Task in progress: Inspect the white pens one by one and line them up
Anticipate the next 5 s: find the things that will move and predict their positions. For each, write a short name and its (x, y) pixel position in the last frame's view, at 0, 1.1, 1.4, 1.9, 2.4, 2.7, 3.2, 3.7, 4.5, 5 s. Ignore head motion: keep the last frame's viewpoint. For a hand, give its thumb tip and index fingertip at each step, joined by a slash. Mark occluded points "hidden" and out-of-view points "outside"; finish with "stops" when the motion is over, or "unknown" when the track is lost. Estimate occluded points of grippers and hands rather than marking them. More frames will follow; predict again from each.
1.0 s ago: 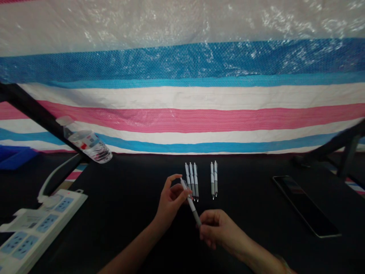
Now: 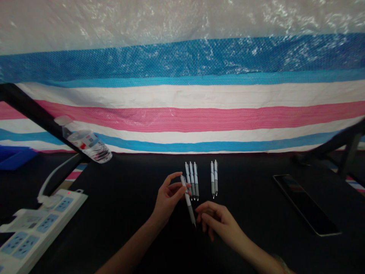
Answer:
white pen with grey grip: (188, 200) (187, 194) (184, 180) stops
white pen with grey grip: (213, 179) (213, 179) (213, 179) (213, 179) (213, 179) (219, 183) (193, 200) (191, 206) stops
left hand: (187, 187)/(182, 175) (185, 182)/(179, 169) (185, 170)/(181, 159) (184, 186)/(178, 176) (180, 188)/(176, 178) (179, 188)/(176, 180) (184, 191)/(184, 189) (185, 194)/(186, 192) (181, 187)/(185, 186) (181, 187)/(184, 186)
right hand: (200, 214)/(196, 214) (199, 212)/(197, 214) (199, 213)/(196, 215) (216, 200)/(206, 194) (213, 201)/(210, 202) (223, 198)/(216, 194) (209, 209)/(213, 212) (200, 220)/(195, 238) (201, 216)/(196, 230) (201, 215)/(196, 228)

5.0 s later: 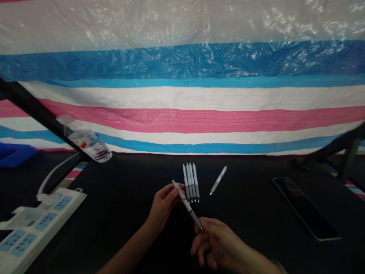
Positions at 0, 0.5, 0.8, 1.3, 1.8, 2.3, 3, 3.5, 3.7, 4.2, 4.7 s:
white pen with grey grip: (188, 205) (187, 206) (187, 207) (178, 198) (178, 197) (188, 208) (185, 206) (186, 207) (187, 207) stops
left hand: (180, 188)/(184, 187) (180, 188)/(183, 187) (180, 188)/(183, 187) (169, 180)/(172, 178) (169, 181)/(171, 179) (182, 194)/(184, 192) (179, 190)/(180, 189) (180, 192)/(182, 190) (180, 192)/(182, 191) (181, 192)/(184, 187) (183, 194)/(186, 189)
right hand: (199, 217)/(194, 230) (198, 218)/(192, 232) (196, 229)/(199, 232) (196, 233)/(200, 234) (195, 233)/(200, 233) (195, 228)/(199, 233) (197, 219)/(194, 233) (196, 223)/(197, 232) (200, 214)/(194, 235) (201, 210)/(196, 232) (201, 217)/(202, 228)

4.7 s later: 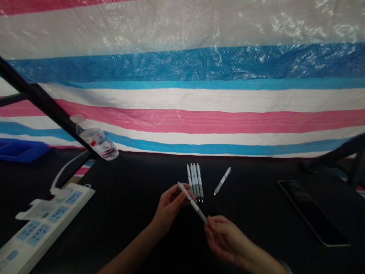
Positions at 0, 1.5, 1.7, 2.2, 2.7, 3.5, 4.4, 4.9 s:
white pen with grey grip: (194, 205) (187, 203) (187, 197) (187, 183) (189, 182) stops
white pen with grey grip: (222, 181) (222, 181) (222, 181) (222, 181) (223, 180) (221, 204) (199, 216) (200, 219)
left hand: (188, 193)/(190, 188) (185, 187)/(180, 178) (185, 184)/(179, 173) (186, 173)/(183, 163) (185, 183)/(184, 172) (197, 210)/(195, 190) (189, 211)/(184, 222) (186, 210)/(183, 222)
right hand: (206, 216)/(205, 227) (205, 213)/(199, 222) (205, 213)/(200, 222) (205, 211)/(201, 220) (228, 197)/(213, 183) (237, 196)/(244, 203) (213, 212)/(210, 230) (216, 225)/(211, 219)

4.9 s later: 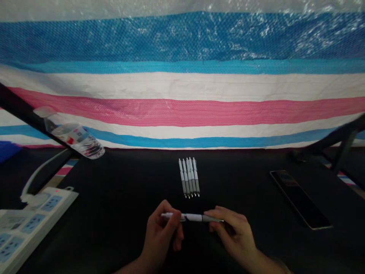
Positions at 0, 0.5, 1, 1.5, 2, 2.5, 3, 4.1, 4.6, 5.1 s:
white pen with grey grip: (193, 218) (191, 213) (191, 212) (190, 210) (186, 204) (186, 204) (188, 208) (186, 206) (188, 208) (184, 201)
left hand: (179, 209)/(176, 220) (176, 206)/(172, 218) (176, 204)/(172, 216) (175, 202)/(172, 214) (170, 197)/(166, 210) (170, 196)/(166, 209) (176, 199)/(171, 208) (174, 196)/(170, 206) (176, 199)/(174, 206) (178, 195)/(178, 190)
right hand: (210, 221)/(204, 215) (214, 209)/(211, 231) (213, 212)/(213, 222) (212, 205)/(210, 223) (226, 206)/(224, 211) (225, 206)/(223, 210) (209, 214)/(205, 212) (207, 211)/(207, 219) (207, 214)/(210, 231) (199, 224)/(196, 229)

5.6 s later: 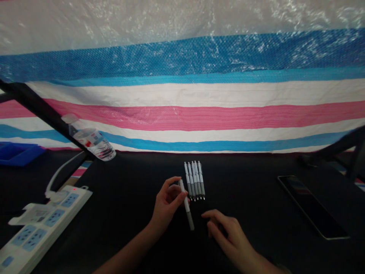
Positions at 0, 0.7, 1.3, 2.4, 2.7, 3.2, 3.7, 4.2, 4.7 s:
white pen with grey grip: (192, 181) (192, 181) (192, 181) (192, 181) (196, 183) (201, 184) stops
white pen with grey grip: (188, 181) (188, 181) (188, 181) (188, 181) (193, 183) (198, 185) stops
white pen with grey grip: (187, 205) (186, 203) (179, 195) (183, 181) hidden hidden hidden hidden hidden
bunch of white pens with grey grips: (198, 180) (198, 180) (198, 180) (198, 180) (205, 182) (211, 183) stops
left hand: (186, 193)/(181, 180) (185, 191)/(179, 178) (179, 184)/(171, 170) (181, 195)/(189, 185) (183, 198)/(192, 195) (186, 201)/(198, 196) (192, 209)/(206, 204) (197, 217)/(211, 209) (195, 216)/(213, 207)
right hand: (207, 222)/(200, 220) (207, 222)/(201, 221) (207, 221)/(201, 219) (216, 203)/(207, 188) (219, 198)/(212, 185) (220, 196)/(216, 184) (220, 206)/(215, 183) (216, 206)/(211, 186) (213, 206)/(207, 186)

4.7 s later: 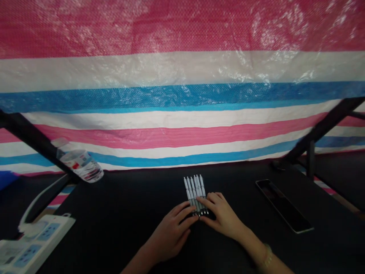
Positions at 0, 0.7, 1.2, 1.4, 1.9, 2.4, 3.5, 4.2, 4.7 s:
white pen with grey grip: (191, 196) (192, 191) (196, 187) stops
white pen with grey grip: (188, 196) (189, 190) (193, 186) (192, 185) (190, 186) (187, 191) (183, 200) (182, 197) (181, 197)
bunch of white pens with grey grips: (199, 195) (200, 191) (204, 187) (202, 186) stops
left hand: (186, 229)/(202, 218) (183, 227)/(199, 212) (189, 211)/(201, 204) (190, 204)/(201, 200) (189, 195)/(197, 188) (185, 195)/(192, 195) (183, 189)/(185, 188) (182, 185)/(183, 183) (181, 184)/(183, 182)
right hand: (202, 217)/(196, 198) (200, 211)/(195, 195) (203, 203)/(198, 189) (202, 204)/(198, 188) (209, 191)/(204, 185) (210, 190)/(205, 186) (185, 216)/(181, 227) (186, 215)/(181, 224) (187, 212)/(181, 223)

